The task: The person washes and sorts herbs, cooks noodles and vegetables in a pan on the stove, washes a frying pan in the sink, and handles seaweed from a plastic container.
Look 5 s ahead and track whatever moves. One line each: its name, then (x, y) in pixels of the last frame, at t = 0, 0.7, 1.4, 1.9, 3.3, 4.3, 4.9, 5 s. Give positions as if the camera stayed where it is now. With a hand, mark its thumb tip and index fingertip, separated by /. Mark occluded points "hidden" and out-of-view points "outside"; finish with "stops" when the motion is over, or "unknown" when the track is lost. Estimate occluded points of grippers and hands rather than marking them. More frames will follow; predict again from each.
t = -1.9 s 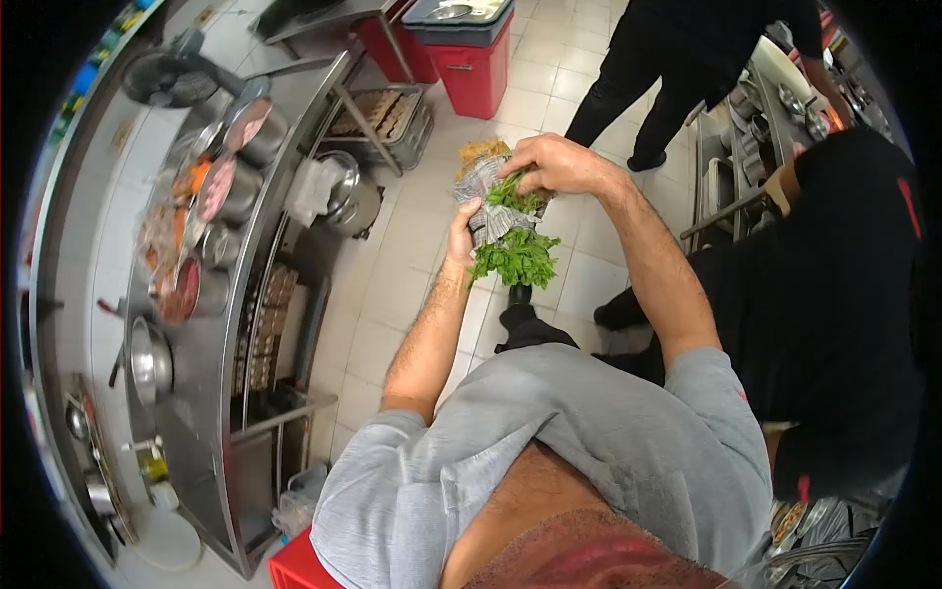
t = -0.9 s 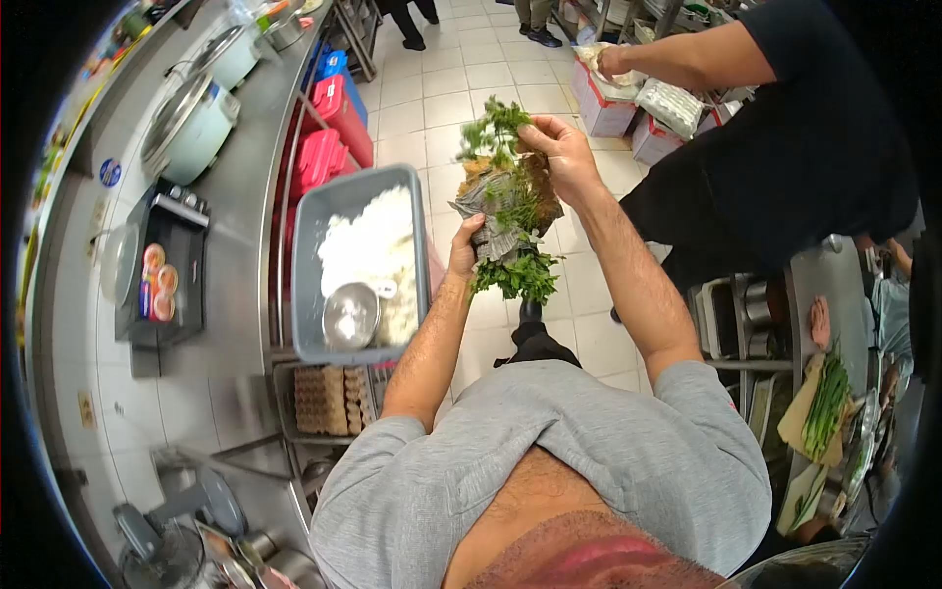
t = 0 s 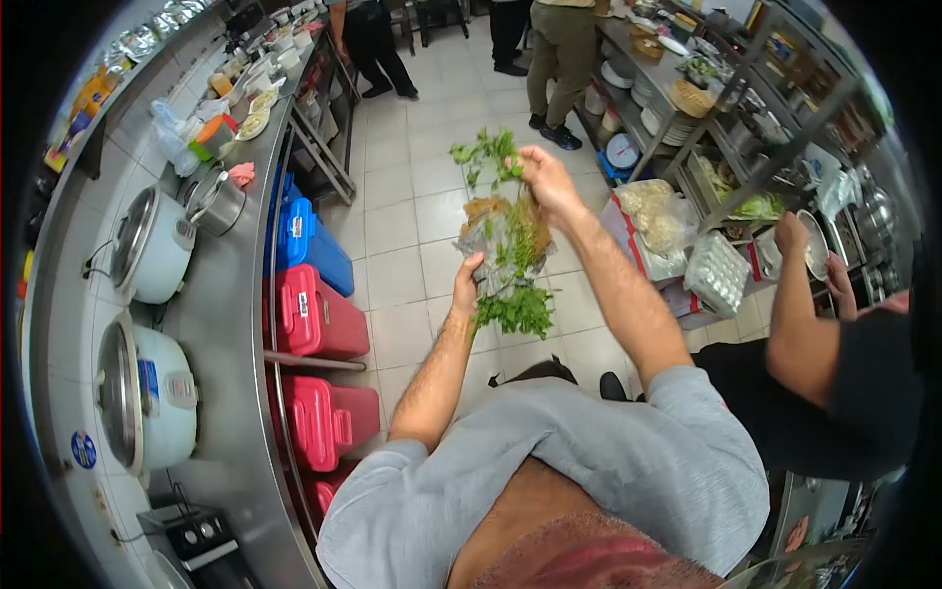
herb bundle wrapped in newspaper: (508, 265) (424, 57) outside outside outside outside stops
small herb sprig: (492, 156) outside outside outside outside outside outside outside
left hand: (478, 252)/(500, 242) (408, 43)/(419, 45) outside outside outside outside stops
right hand: (510, 156)/(508, 155) outside outside outside outside outside outside outside

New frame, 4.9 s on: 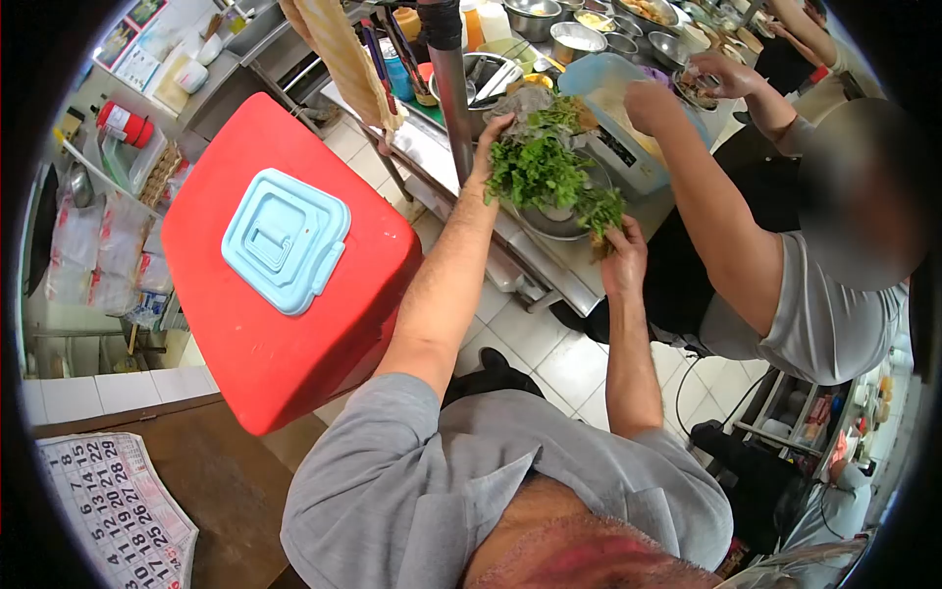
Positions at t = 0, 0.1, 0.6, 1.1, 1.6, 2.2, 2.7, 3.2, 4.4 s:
herb bundle wrapped in newspaper: (534, 147) (527, 146) (525, 144) (529, 174) (499, 132) (508, 148) (508, 148) hidden hidden
small herb sprig: (601, 215) (595, 210) (587, 193) (627, 243) (619, 221) (319, 224) (118, 380) (107, 281) (140, 153)
empty steel mixing bowl: (567, 197) (567, 197) (567, 197) (599, 232) (584, 217) (584, 217) (584, 217) (584, 217) hidden
left hand: (506, 109)/(526, 112) (500, 111)/(520, 114) (493, 110)/(511, 113) (537, 133)/(526, 132) (543, 120)/(539, 95) (249, 289)/(229, 206) (116, 386)/(108, 368) (104, 281)/(108, 272) (139, 151)/(142, 147)
right hand: (610, 223)/(614, 210) (598, 219)/(602, 209) (596, 198)/(595, 190) (644, 251)/(646, 239) (628, 227)/(632, 218) (331, 230)/(329, 208) (116, 376)/(113, 363) (109, 280)/(107, 271) (140, 147)/(138, 145)

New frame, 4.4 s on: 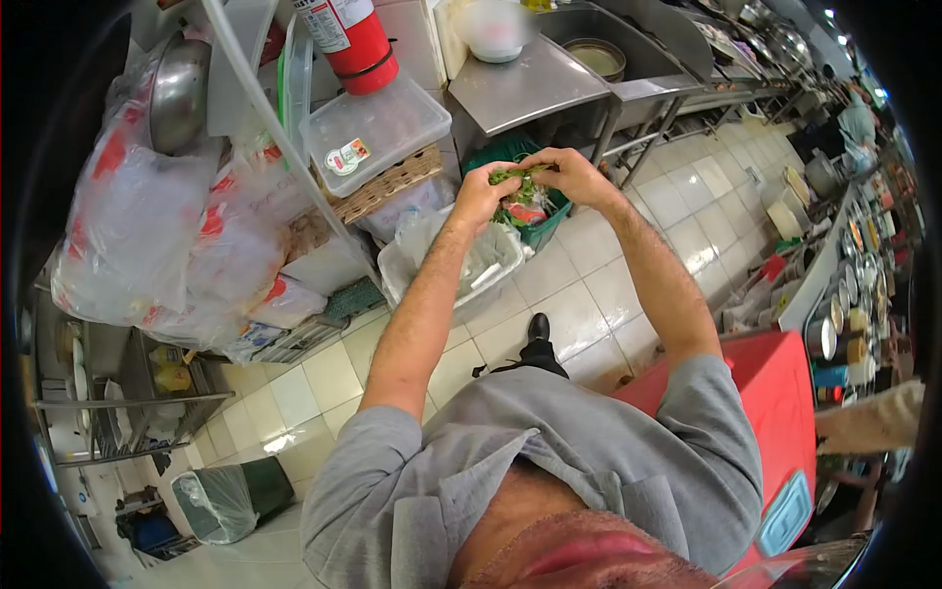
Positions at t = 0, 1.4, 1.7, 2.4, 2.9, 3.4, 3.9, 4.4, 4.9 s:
small herb sprig: (518, 183) (534, 119) (535, 119) (539, 117) (475, 133) (552, 64) (609, 24) (601, 4) (596, 3)
left hand: (519, 175)/(520, 166) (537, 121)/(530, 121) (535, 123)/(533, 130) (541, 118)/(535, 125) (477, 125)/(480, 133) (539, 45)/(546, 51) (601, 11)/(604, 16) outside/(602, 3) outside
right hand: (536, 170)/(521, 154) (545, 120)/(538, 114) (546, 117)/(540, 114) (550, 124)/(550, 116) (538, 111)/(535, 115) (589, 105)/(576, 85) (610, 35)/(602, 28) outside outside

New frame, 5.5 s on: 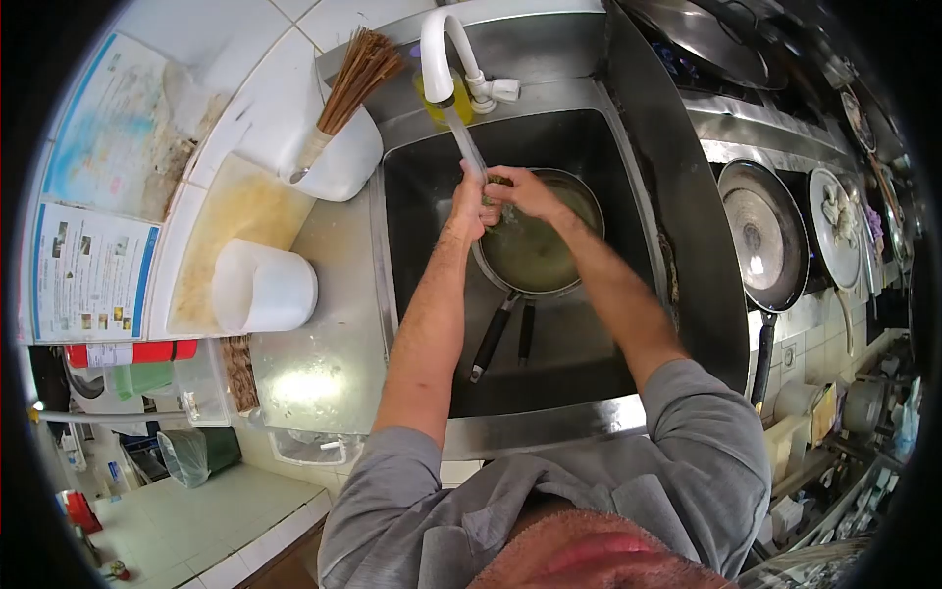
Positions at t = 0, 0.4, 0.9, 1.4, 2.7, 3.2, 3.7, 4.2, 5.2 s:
small herb sprig: (492, 197) (488, 187) (489, 188) (485, 195) (523, 181) hidden hidden hidden hidden
round metal pan lid: (836, 228) (836, 228) (836, 228) (836, 228) (836, 228) (836, 228) (836, 228) (836, 228) (885, 288)
white cloth: (840, 215) (840, 215) (840, 215) (840, 215) (840, 215) (840, 215) (840, 215) (840, 215) (898, 275)
left hand: (472, 155)/(491, 179) (475, 139)/(491, 169) (483, 153)/(492, 166) (476, 168)/(480, 179) (513, 152)/(520, 156) (519, 246)/(515, 269) (690, 304)/(675, 342) unknown
right hand: (488, 181)/(480, 169) (500, 176)/(491, 167) (493, 174)/(484, 159) (483, 176)/(489, 177) (529, 65)/(529, 62) (598, 367)/(591, 321) (772, 468)/(779, 448) (890, 285)/(890, 271) (908, 297)/(907, 286)

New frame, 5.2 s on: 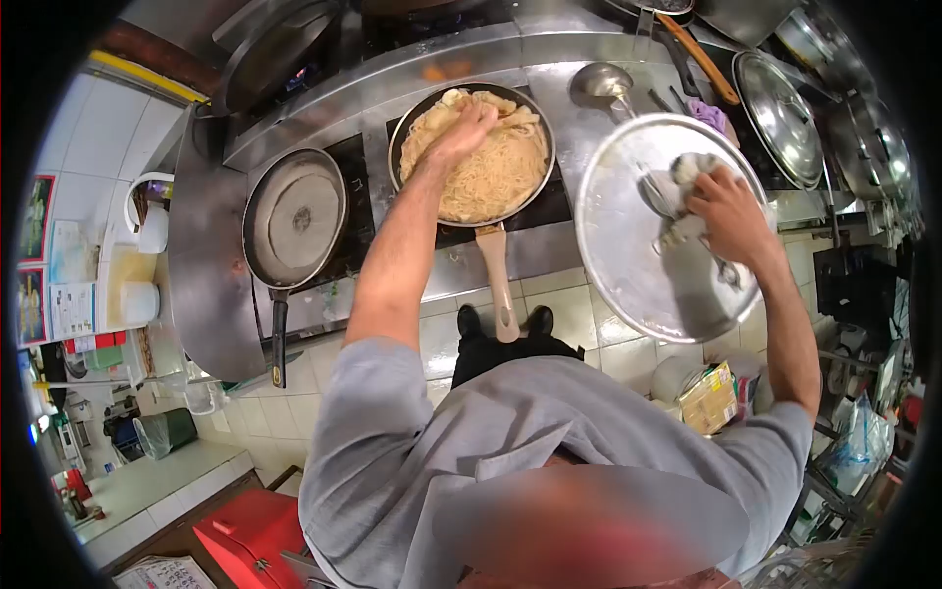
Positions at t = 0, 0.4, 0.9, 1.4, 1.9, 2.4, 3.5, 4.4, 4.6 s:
round metal pan lid: (674, 228) (676, 226) (468, 141) (486, 118) (486, 118) (486, 118) (434, 174) (342, 194) (365, 179)
white cloth: (692, 194) (702, 205) (543, 108) (619, 191) (582, 182) (541, 173) (477, 149) (370, 163) (395, 147)
small steel vegetable bowl: outside outside outside outside outside (659, 516) (601, 100) (465, 63) (491, 44)
sliced carrots and cabbage: outside outside outside outside outside (658, 515) (598, 95) (481, 149) (481, 149)
left hand: (484, 93)/(479, 95) (503, 110)/(497, 94) (482, 117)/(469, 96) (637, 166)/(653, 146) (748, 469)/(765, 453) (519, 153)/(514, 117) (434, 157)/(435, 127) (329, 191)/(320, 156) (354, 172)/(343, 140)
right hand: (711, 234)/(694, 208) (716, 239)/(712, 211) (503, 120)/(502, 107) (670, 427)/(676, 421) outside (632, 544)/(638, 536) (628, 133)/(628, 111) (516, 96)/(482, 55) (544, 85)/(528, 34)

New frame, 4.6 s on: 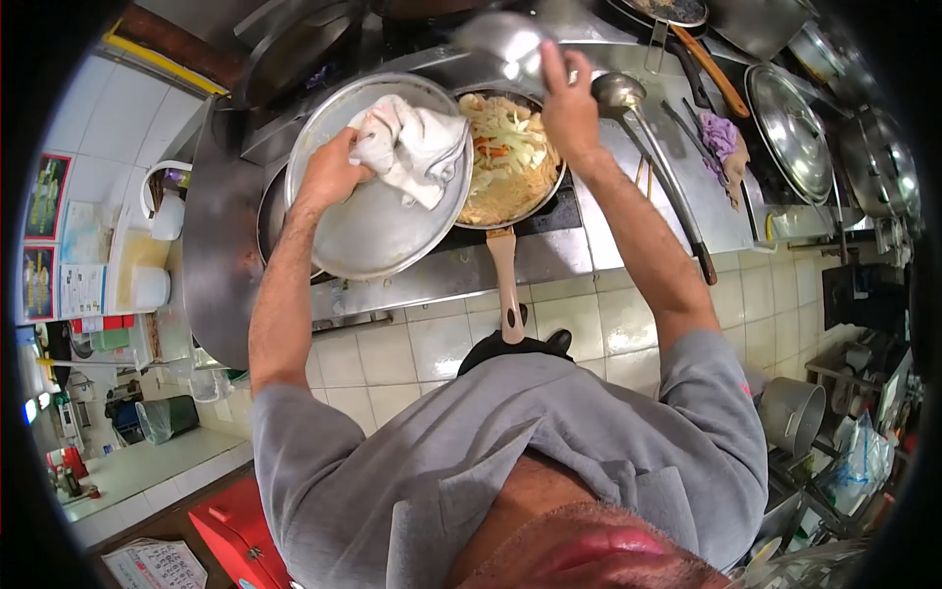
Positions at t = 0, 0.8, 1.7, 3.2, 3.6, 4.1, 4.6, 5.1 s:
round metal pan lid: (378, 175) (496, 149) (556, 168) (485, 156) (463, 147) (396, 139) (388, 135) (405, 142)
white cloth: (409, 144) (545, 134) (578, 149) (520, 134) (491, 109) (392, 103) (378, 98) (399, 107)
small steel vegetable bowl: (508, 49) (722, 186) hidden (718, 185) stops
sliced carrots and cabbage: (508, 144) (508, 144) (508, 144) (508, 144) (508, 144) (484, 152) (472, 155) (465, 148)
pair of wooden chopsticks: (643, 177) (643, 177) (645, 197) (651, 204) (646, 182) (504, 186) (454, 192) (498, 179)
left hand: (368, 167)/(359, 135) (504, 143)/(508, 112) (473, 274)/(485, 271) (535, 148)/(500, 104) (486, 125)/(468, 81) (388, 109)/(374, 73) (376, 101)/(367, 66) (399, 112)/(389, 79)
right hand: (558, 91)/(544, 40) (730, 216)/(735, 203) (673, 252)/(676, 241) (667, 208)/(673, 202) (656, 184)/(656, 179) (501, 197)/(492, 190) (438, 183)/(442, 188) (488, 180)/(488, 178)

